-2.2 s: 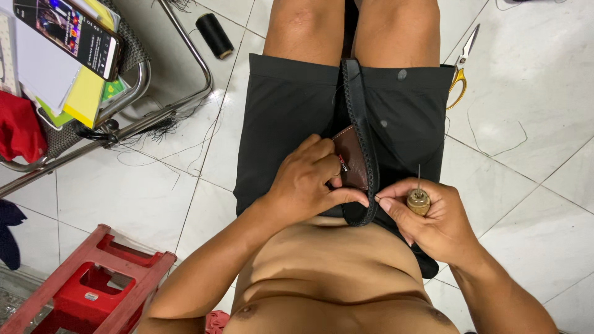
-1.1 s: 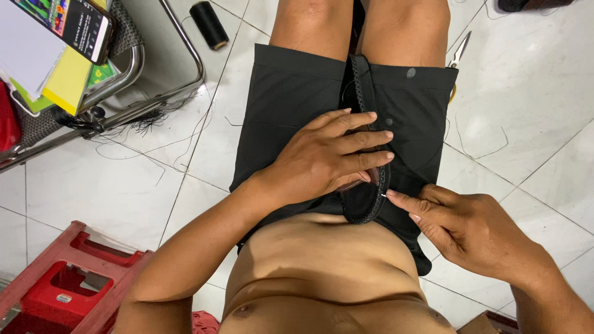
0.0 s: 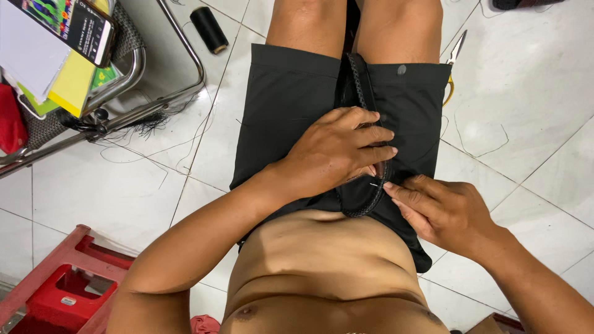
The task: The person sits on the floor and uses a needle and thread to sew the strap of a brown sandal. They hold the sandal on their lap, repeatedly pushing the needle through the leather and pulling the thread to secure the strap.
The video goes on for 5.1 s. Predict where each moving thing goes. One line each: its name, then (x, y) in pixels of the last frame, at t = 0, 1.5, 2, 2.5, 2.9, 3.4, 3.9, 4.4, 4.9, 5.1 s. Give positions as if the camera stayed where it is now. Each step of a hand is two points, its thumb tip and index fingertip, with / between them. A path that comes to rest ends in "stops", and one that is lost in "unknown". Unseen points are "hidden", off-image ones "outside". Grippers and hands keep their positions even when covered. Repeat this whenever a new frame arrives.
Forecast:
wooden-handled sewing awl: (401, 193) (408, 194) (416, 194) (419, 198) (408, 211) (391, 205) (402, 207) (438, 222) (425, 203) (421, 204)
black sandal with brown strap: (364, 137) (363, 144) (364, 144) (360, 148) (362, 149) (361, 143) (361, 141) (364, 152) stops
left hand: (376, 170)/(393, 153) (369, 201)/(356, 189) (365, 195)/(363, 191) (332, 187)/(336, 188) (368, 212)/(350, 184) (367, 214)/(356, 183) (373, 213)/(355, 183) (315, 180)/(311, 178) (340, 203)/(343, 194) (359, 265)/(371, 268)
right hand: (404, 198)/(389, 186) (401, 203)/(389, 189) (430, 217)/(415, 185) (423, 194)/(398, 164) (404, 219)/(400, 184) (382, 213)/(380, 178) (416, 195)/(386, 213) (402, 213)/(414, 192) (398, 203)/(399, 204) (393, 202)/(393, 203)

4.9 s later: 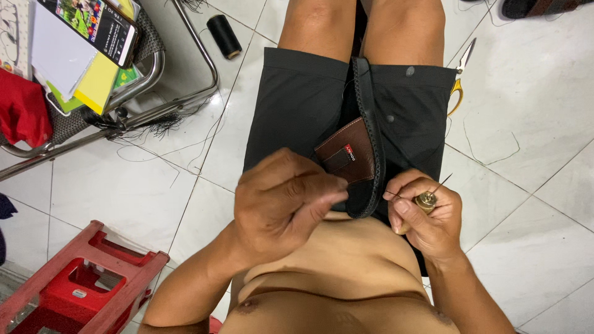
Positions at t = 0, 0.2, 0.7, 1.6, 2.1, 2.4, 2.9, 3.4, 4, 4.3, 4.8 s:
wooden-handled sewing awl: (424, 201) (421, 202) (465, 221) (555, 259) (565, 235) (581, 248) (525, 242) (458, 235) (421, 217) (416, 221) (399, 208)
left hand: (336, 192)/(340, 184) (353, 250)/(365, 255) (361, 196)/(362, 178) (378, 197)/(375, 183) (332, 173)/(327, 171) (363, 178)/(365, 174) (297, 179)/(294, 180) (344, 201)/(343, 178) (354, 189)/(363, 183) (358, 186)/(340, 191) (353, 178)/(345, 179)
right hand: (398, 201)/(399, 202) (393, 200)/(393, 201) (433, 223)/(433, 218) (524, 258)/(531, 254) (541, 232)/(553, 227) (561, 241)/(573, 239) (502, 236)/(511, 236) (436, 204)/(443, 195) (389, 209)/(386, 202) (385, 212)/(382, 204) (373, 202)/(382, 184)

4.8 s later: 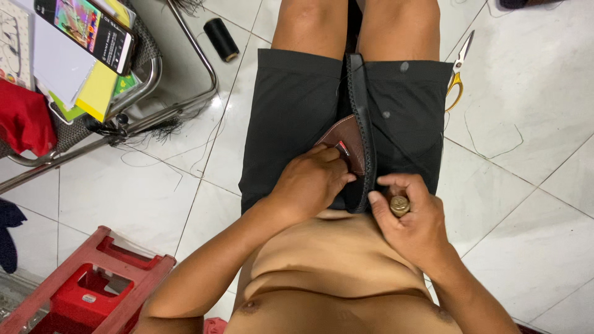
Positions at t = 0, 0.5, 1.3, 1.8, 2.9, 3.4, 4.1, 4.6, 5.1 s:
wooden-handled sewing awl: (400, 204) (513, 235) (525, 207) (504, 202) (467, 164) (473, 156) (470, 160) (499, 178) (497, 177)
black sandal with brown strap: (355, 139) (358, 182) (376, 150) (461, 87) outside stops
left hand: (352, 176)/(344, 177) (297, 173)/(283, 102) (245, 216)/(288, 154) (281, 173)/(291, 125) (308, 28)/(300, 19) (316, 23)/(315, 31) (215, 4)/(210, 21) unknown
right hand: (374, 199)/(382, 180) (467, 230)/(477, 197) (587, 187)/(492, 166) (543, 165)/(552, 159) (456, 139)/(455, 133) (461, 131)/(459, 130) (462, 139)/(460, 137) (491, 154)/(490, 152) (493, 151)/(491, 150)

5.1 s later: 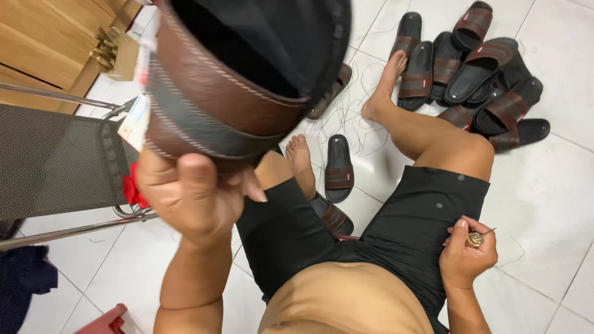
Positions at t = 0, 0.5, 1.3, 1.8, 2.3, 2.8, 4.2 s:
wooden-handled sewing awl: (474, 239) (481, 242) (511, 209) (457, 250) (484, 209) (517, 160) hidden
black sandal with brown strap: (246, 83) (325, 80) (379, 217) (312, 162) (410, 290) (433, 180) hidden
left hand: (193, 160)/(195, 120) (303, 144)/(305, 146) (389, 259)/(360, 251) (315, 195)/(313, 190) outside/(379, 304) (397, 242)/(385, 232) (104, 274)/(104, 278)
right hand: (465, 220)/(465, 220) (468, 223)/(468, 222) (501, 220)/(487, 154) (431, 243)/(427, 230) (506, 214)/(458, 192) (482, 162)/(511, 100) unknown

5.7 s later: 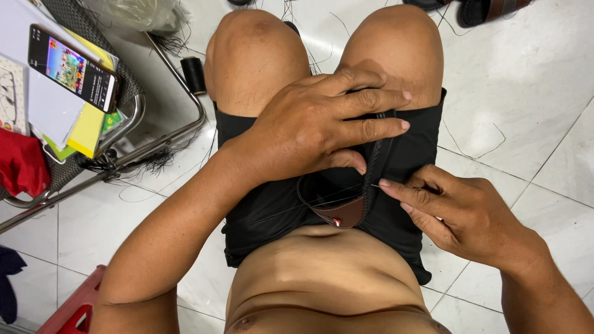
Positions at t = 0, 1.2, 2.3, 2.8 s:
wooden-handled sewing awl: (413, 193) (425, 188) (403, 181) (403, 184)
black sandal with brown strap: (351, 181) (352, 186) (357, 148) (353, 154)
black thread strand: (278, 210) (278, 210) hidden (362, 178)
left hand: (376, 171)/(404, 124) (391, 162)/(421, 124) (345, 201)/(338, 208) (355, 186)/(353, 174)
right hand: (413, 202)/(387, 183) (434, 195)/(403, 181) (394, 192)/(383, 177) (394, 193)/(379, 178)

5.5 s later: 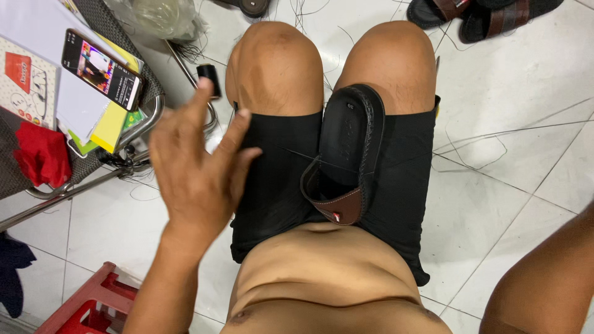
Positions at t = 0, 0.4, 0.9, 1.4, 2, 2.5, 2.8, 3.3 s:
wooden-handled sewing awl: hidden (409, 191) (413, 184) (445, 198) (408, 179) (417, 177) (404, 171) (407, 174)
black sandal with brown strap: (346, 153) (348, 149) (353, 149) (349, 152) (349, 152) (343, 165) (337, 169) (351, 144)
black thread strand: hidden (376, 180) (366, 175) (339, 172) (295, 166) (295, 166) (295, 166) (349, 177)
left hand: (259, 140)/(253, 120) (346, 212)/(351, 206) (358, 172)/(325, 165) (254, 219)/(253, 211) (281, 145)/(269, 109) (373, 150)/(397, 106) (365, 149)/(380, 113) (359, 184)/(362, 181)

